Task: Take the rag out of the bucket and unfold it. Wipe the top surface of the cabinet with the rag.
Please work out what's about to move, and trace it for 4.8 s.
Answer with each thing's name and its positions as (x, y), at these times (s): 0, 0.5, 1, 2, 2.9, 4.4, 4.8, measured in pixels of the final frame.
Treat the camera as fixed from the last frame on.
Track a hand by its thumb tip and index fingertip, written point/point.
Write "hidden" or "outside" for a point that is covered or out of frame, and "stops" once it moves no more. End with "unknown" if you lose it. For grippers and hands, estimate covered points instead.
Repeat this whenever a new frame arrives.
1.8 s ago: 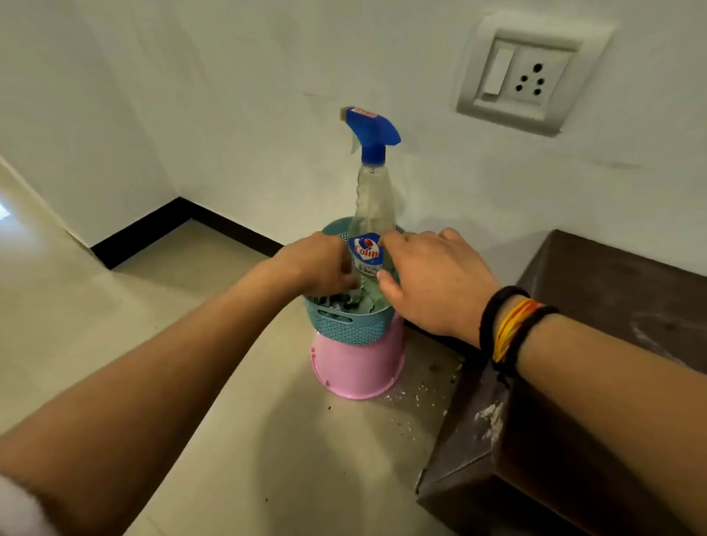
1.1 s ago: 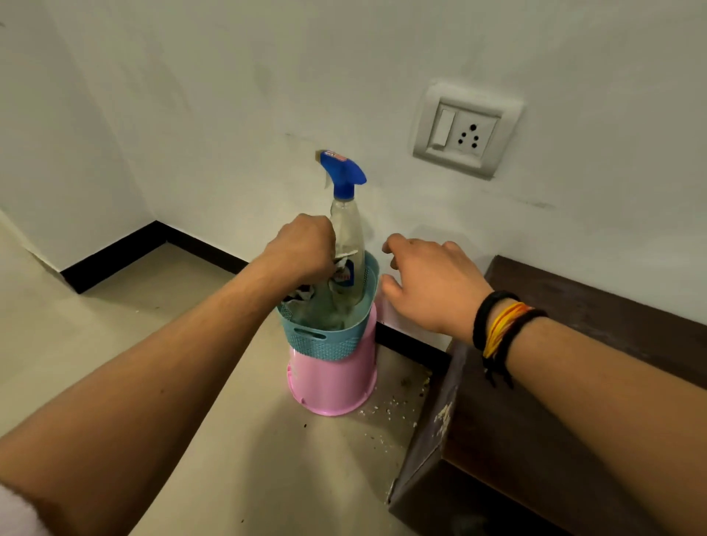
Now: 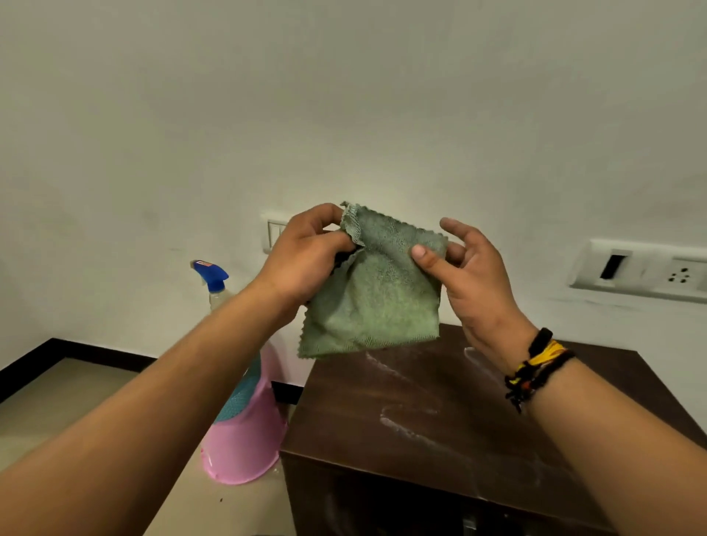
green rag: (373, 287) (439, 315) (424, 274) (366, 414) (351, 379) (390, 378) (384, 371)
left hand: (346, 245)/(358, 235) (422, 278)/(398, 229) (445, 220)/(444, 211) (373, 386)/(367, 387) (383, 364)/(378, 336) (423, 370)/(422, 340) (415, 356)/(412, 329)
right hand: (412, 247)/(436, 222) (409, 233)/(408, 211) (426, 315)/(414, 295) (437, 357)/(433, 342) (435, 386)/(439, 352) stops

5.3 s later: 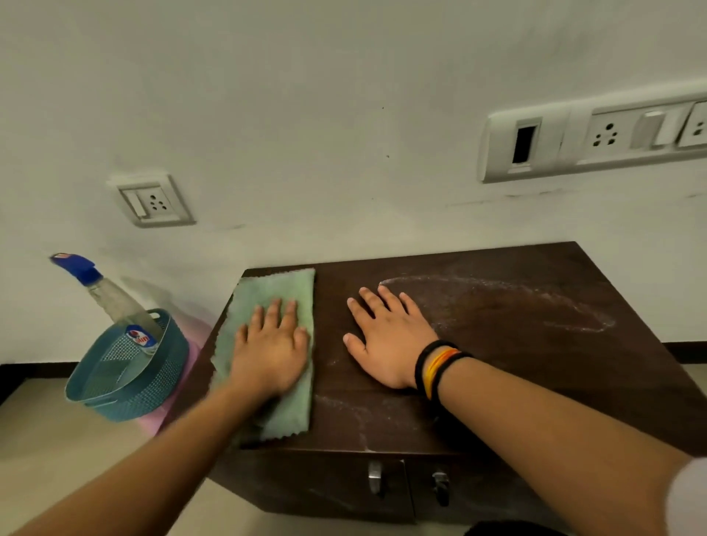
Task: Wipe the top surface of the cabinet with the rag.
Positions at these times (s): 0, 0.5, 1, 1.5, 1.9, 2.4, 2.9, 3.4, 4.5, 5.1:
green rag: (268, 354) (326, 361) (287, 359) (371, 369) (383, 326) (373, 317) (407, 387) (439, 349) (471, 337) (524, 316)
left hand: (305, 326)/(294, 297) (363, 335)/(359, 300) (321, 332)/(311, 302) (420, 342)/(413, 303) (424, 307)/(419, 276) (404, 298)/(398, 271) (449, 362)/(441, 320) (489, 339)/(482, 303) (516, 320)/(499, 286) (581, 299)/(570, 269)
right hand: (345, 332)/(350, 296) (376, 338)/(373, 301) (386, 335)/(389, 296) (425, 324)/(429, 287) (434, 319)/(437, 284) (446, 324)/(446, 289) (481, 321)/(477, 287) (516, 322)/(511, 287) (583, 344)/(575, 301) (595, 335)/(589, 293)

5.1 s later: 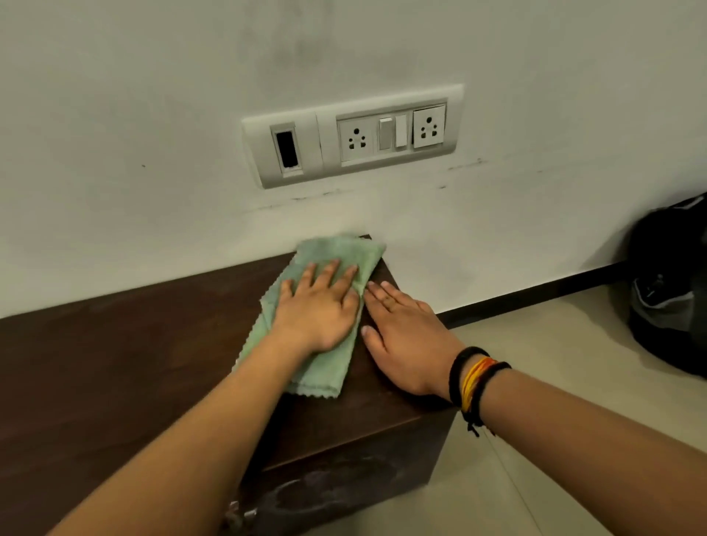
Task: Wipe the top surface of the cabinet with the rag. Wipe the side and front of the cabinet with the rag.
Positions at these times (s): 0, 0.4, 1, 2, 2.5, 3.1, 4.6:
green rag: (316, 314) (346, 301) (335, 418) outside outside outside outside
left hand: (356, 290)/(353, 262) (386, 281)/(387, 256) (389, 385)/(373, 335) outside outside outside outside
right hand: (362, 322)/(362, 283) (397, 304)/(401, 280) (395, 307)/(400, 298) (71, 523)/(118, 409) outside/(84, 421) outside/(32, 457) outside

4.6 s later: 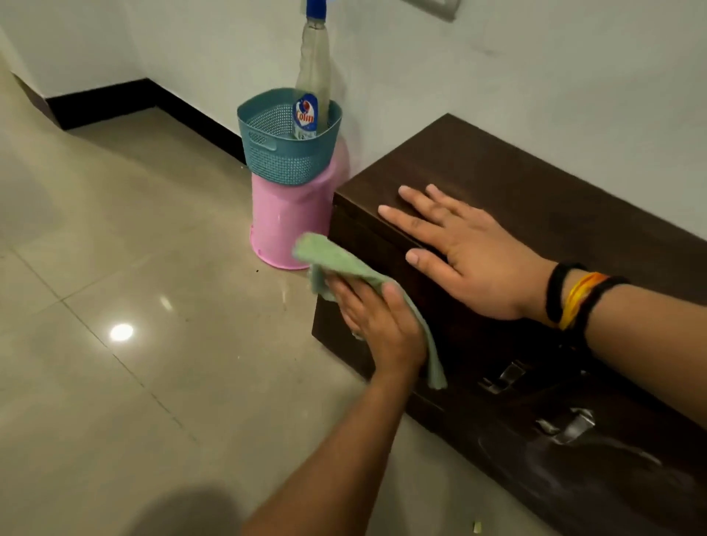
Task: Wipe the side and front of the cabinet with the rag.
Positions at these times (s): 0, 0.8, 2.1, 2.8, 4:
green rag: (359, 282) (352, 286) (343, 314) (333, 308) (385, 339)
left hand: (391, 278)/(350, 261) (379, 283)/(339, 269) (352, 312)/(324, 306) (331, 304)/(310, 303) (407, 342)/(368, 328)

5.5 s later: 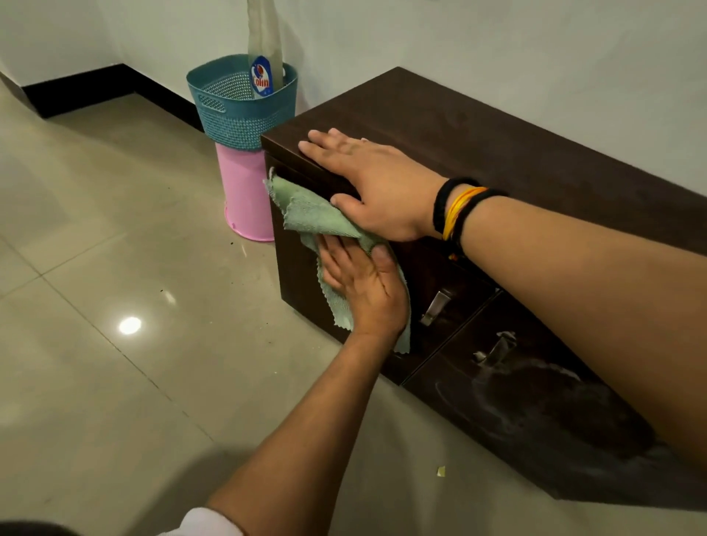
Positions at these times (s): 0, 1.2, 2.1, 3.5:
green rag: (337, 238) (359, 338) (401, 359) (653, 401)
left hand: (377, 242)/(337, 217) (344, 319)/(330, 326) (431, 360)/(395, 346) (698, 443)/(700, 395)
right hand: (334, 195)/(304, 137) (336, 192)/(307, 135) (340, 190)/(307, 134) outside

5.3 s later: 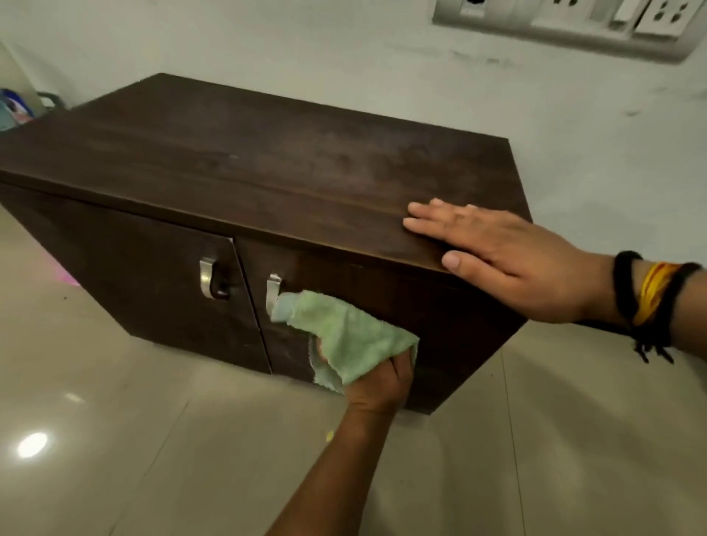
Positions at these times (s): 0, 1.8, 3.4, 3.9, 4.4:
green rag: (348, 337) (366, 388) (292, 344) (312, 368) (306, 375)
left hand: (395, 311)/(369, 294) (386, 397)/(398, 380) (292, 322)/(278, 323) (294, 362)/(288, 367) (286, 353)/(310, 346)
right hand: (448, 252)/(410, 215) (430, 286)/(393, 227) stops

